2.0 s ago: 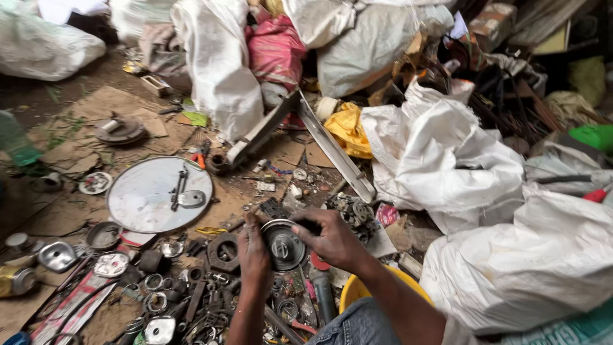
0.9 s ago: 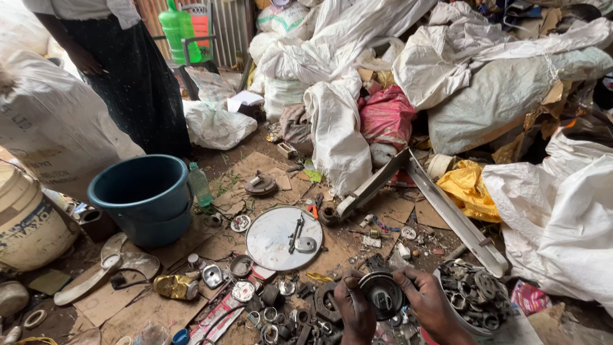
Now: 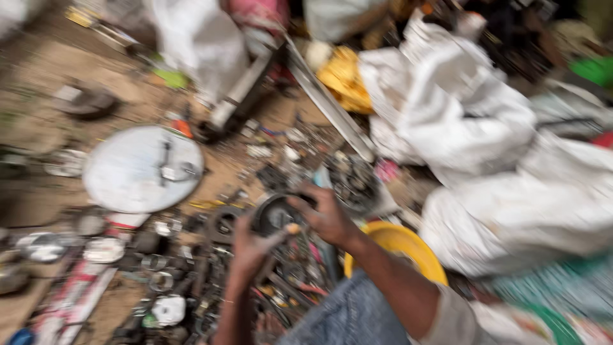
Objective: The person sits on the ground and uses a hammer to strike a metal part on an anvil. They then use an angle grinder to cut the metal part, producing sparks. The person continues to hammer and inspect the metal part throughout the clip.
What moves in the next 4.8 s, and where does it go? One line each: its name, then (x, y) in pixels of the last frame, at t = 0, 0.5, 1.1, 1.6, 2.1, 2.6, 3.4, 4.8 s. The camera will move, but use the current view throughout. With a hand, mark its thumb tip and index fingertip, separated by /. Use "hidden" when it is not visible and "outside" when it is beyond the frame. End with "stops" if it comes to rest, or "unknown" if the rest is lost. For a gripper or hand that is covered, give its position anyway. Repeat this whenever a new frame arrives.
round metal fuel cap: (279, 217) (275, 232) (155, 244) (231, 232) (267, 232) (265, 235) (265, 238) (270, 229)
left hand: (288, 229)/(276, 207) (280, 239)/(275, 220) (128, 264)/(152, 233) (175, 238)/(220, 209) (220, 234)/(262, 214) (243, 234)/(256, 227) (224, 233)/(254, 225) (226, 238)/(262, 222)
right hand: (290, 201)/(290, 203) (283, 223)/(283, 216) (359, 174)/(353, 174) (305, 223)/(300, 197) (282, 272)/(272, 194) (284, 262)/(276, 191) (288, 243)/(288, 228) (275, 252)/(276, 216)

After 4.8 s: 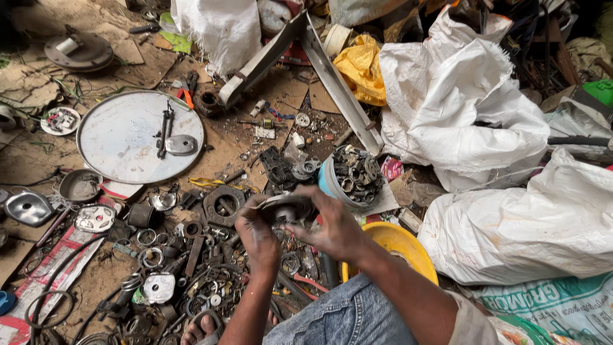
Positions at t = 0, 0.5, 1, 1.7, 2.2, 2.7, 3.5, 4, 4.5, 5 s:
round metal fuel cap: (285, 208) (275, 216) (232, 209) (277, 217) (283, 206) (279, 205) (280, 201) (282, 197) (264, 203) (278, 209)
left hand: (243, 210)/(277, 201) (217, 207)/(270, 181) (173, 204)/(231, 174) (236, 207)/(276, 194) (257, 186)/(274, 191) (256, 180)/(274, 188) (264, 182)/(269, 191) (299, 210)/(280, 188) (308, 225)/(294, 197) (264, 196)/(282, 187)
right hand: (287, 231)/(293, 196) (300, 236)/(296, 213) (332, 206)/(339, 188) (306, 243)/(295, 217) (290, 195)/(290, 188) (295, 185)/(287, 190) (292, 182)/(284, 193) (295, 179)/(288, 194) (286, 195)/(281, 184) (288, 191)/(283, 187)

